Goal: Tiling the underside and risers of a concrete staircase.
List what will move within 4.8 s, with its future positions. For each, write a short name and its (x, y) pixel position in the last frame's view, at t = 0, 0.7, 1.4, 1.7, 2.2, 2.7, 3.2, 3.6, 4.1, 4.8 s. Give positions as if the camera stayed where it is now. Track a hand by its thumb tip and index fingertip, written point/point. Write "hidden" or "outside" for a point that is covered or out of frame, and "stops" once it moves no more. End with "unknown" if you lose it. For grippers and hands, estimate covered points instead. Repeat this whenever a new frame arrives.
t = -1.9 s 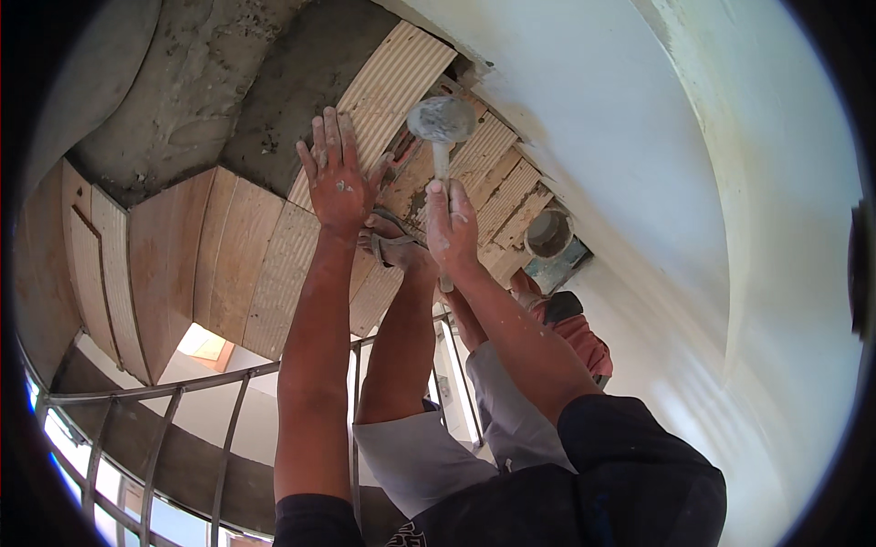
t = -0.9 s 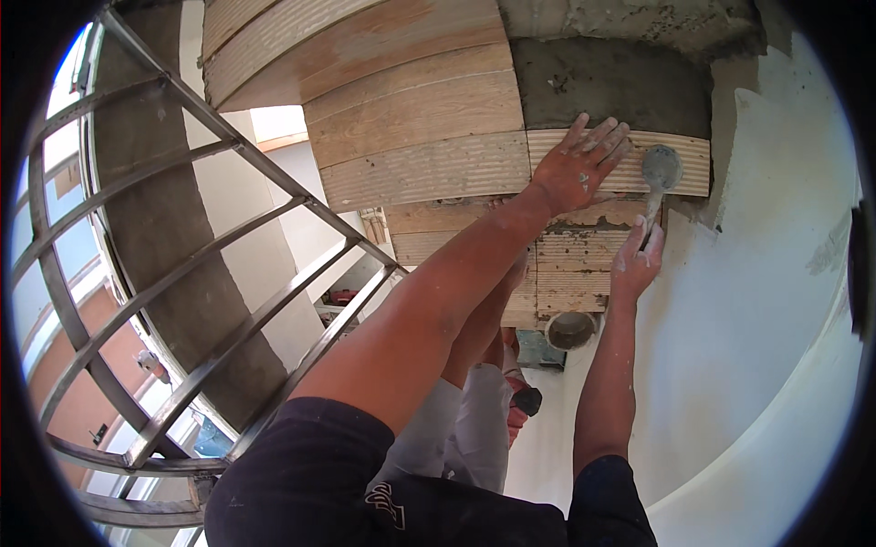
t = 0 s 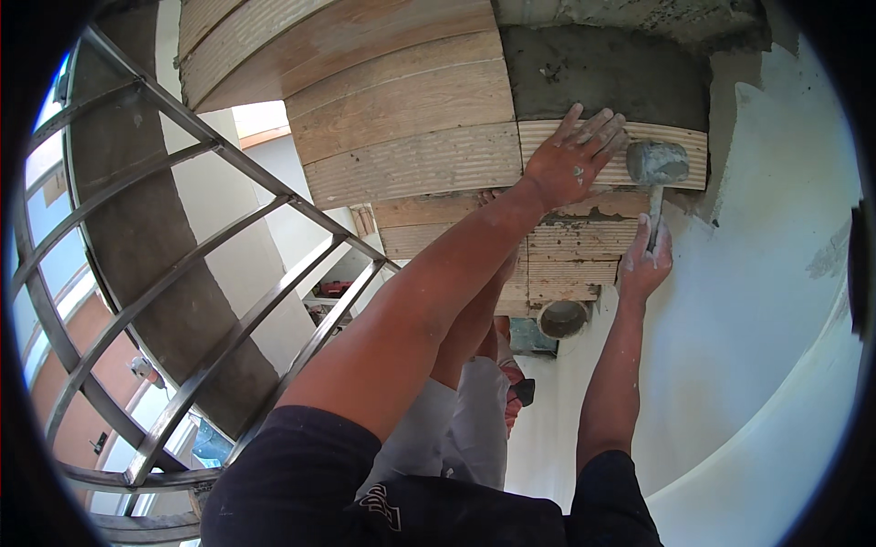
rubber mallet: (657, 185) (655, 218) (650, 227) (638, 238) (588, 350) (612, 361) (681, 224) hidden hidden hidden
left hand: (602, 190)/(627, 138) (581, 209)/(582, 129) (522, 193)/(527, 142) (514, 191)/(520, 140) (393, 251)/(331, 203) (169, 467)/(103, 362) (465, 371)/(414, 198) (638, 36)/outside outside (243, 434)/(248, 305)
right hand: (644, 218)/(657, 216) (637, 248)/(638, 249) (630, 253)/(619, 253) (622, 267)/(608, 271) (570, 371)/(577, 372) (596, 376)/(601, 383) (651, 353)/(661, 308) unknown

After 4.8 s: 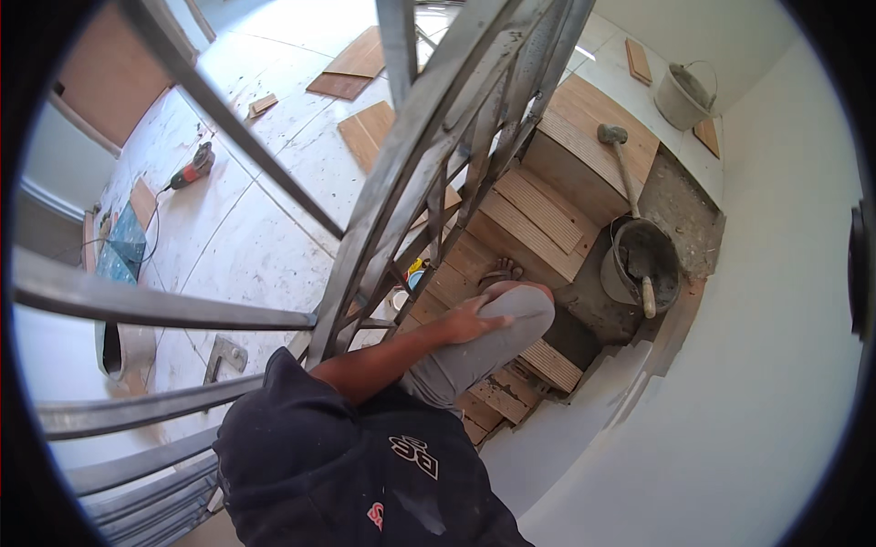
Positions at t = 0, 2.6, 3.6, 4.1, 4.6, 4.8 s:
left hand: (506, 317)/(493, 296) (418, 358)/(395, 327) (412, 345)/(390, 328) (416, 339)/(400, 334) (194, 143)/(200, 130) (249, 56)/(268, 62)

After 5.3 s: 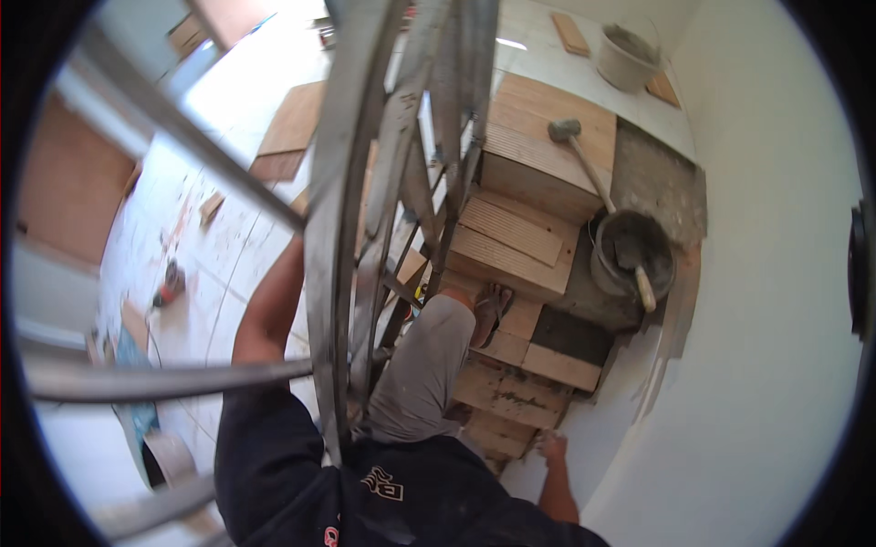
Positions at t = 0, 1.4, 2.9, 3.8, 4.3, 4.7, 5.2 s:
smooth wood-look tile: hidden hidden (309, 185) (293, 177) (319, 190) (231, 206) (117, 390)
left hand: (339, 191)/(330, 195) (389, 188)/(390, 185) (295, 190)/(280, 189) (307, 194)/(291, 187) (306, 171)/(292, 165) (265, 185)/(248, 184) (184, 293)/(175, 309)
right hand: (545, 425)/(543, 430) (518, 407)/(527, 411) (526, 423)/(525, 427) (516, 432)/(512, 431) (515, 410)/(518, 414) (512, 430)/(510, 435) (549, 436)/(546, 441)

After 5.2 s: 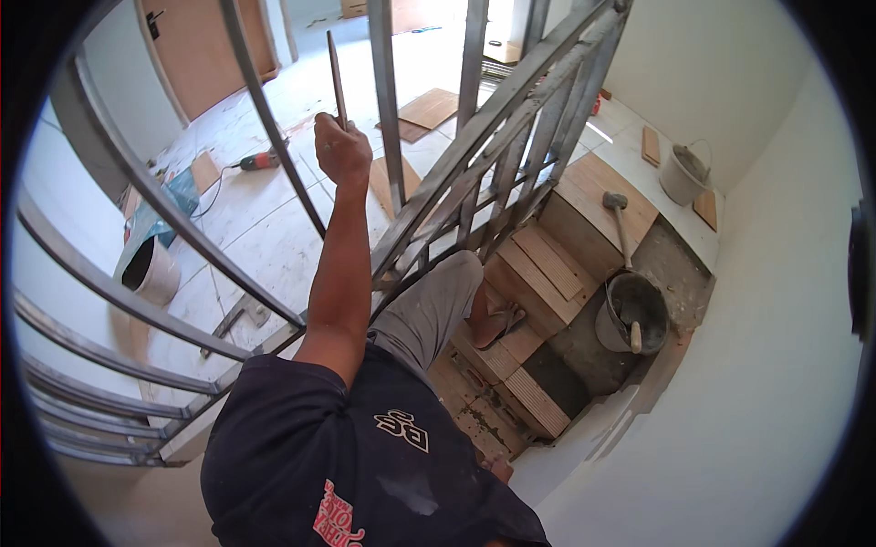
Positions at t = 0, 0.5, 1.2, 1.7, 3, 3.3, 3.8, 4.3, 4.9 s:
smooth wood-look tile: (337, 85) (358, 101) (578, 321) (535, 403) (549, 378) stops
left hand: (346, 123)/(336, 125) (371, 156)/(356, 160) (497, 342)/(492, 333) (493, 375)/(516, 354) (521, 358)/(523, 356) stops
right hand: (501, 454)/(495, 459) (535, 371)/(529, 373) (511, 365)/(577, 332) (529, 432)/(529, 424) (556, 412)/(551, 406) stops

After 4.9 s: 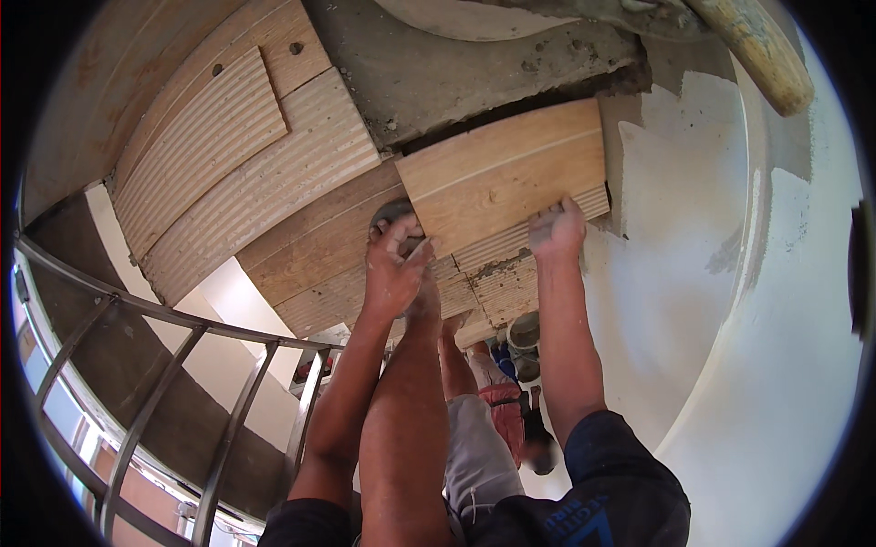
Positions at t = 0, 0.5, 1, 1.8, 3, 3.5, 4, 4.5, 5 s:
smooth wood-look tile: (504, 174) (540, 182) (531, 162) (522, 156) (500, 168) (496, 163) stops
left hand: (431, 241)/(424, 218) (436, 227)/(431, 208) (438, 212)/(423, 203) (443, 206)/(419, 204) (422, 209)/(417, 208) (421, 207)/(413, 201) (424, 203)/(417, 199) (429, 200)/(420, 201) (417, 189)/(407, 188)
right hand: (570, 191)/(556, 180) (601, 206)/(587, 189) (593, 181)/(585, 172) (585, 167)/(577, 157) (564, 172)/(552, 164) (562, 171)/(551, 167) (561, 169)/(547, 183) (564, 164)/(552, 185) (563, 164)/(556, 187)

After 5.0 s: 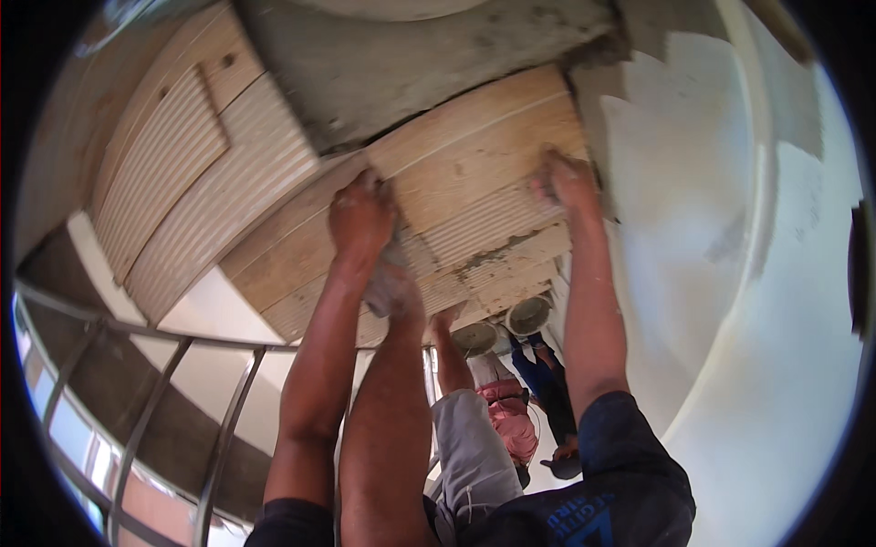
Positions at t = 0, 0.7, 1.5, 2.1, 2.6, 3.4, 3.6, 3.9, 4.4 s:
smooth wood-look tile: (475, 145) (476, 145) (476, 146) (476, 143) (476, 139) (477, 138) (477, 139) (477, 144) (462, 171)
left hand: (389, 184)/(379, 183) (390, 173)/(376, 164) (401, 183)/(380, 175) (394, 191)/(380, 178) (415, 189)/(390, 181) (428, 186)/(402, 181) (417, 188)/(405, 187) (409, 198)/(396, 197) (391, 248)/(379, 237)
right hand: (545, 146)/(540, 171) (523, 162)/(519, 184) (497, 188)/(481, 198) (469, 200)/(460, 201) (470, 208)/(462, 206) (480, 207)/(461, 205) (472, 206)/(460, 204) (494, 193)/(491, 186) (507, 207)/(511, 193)

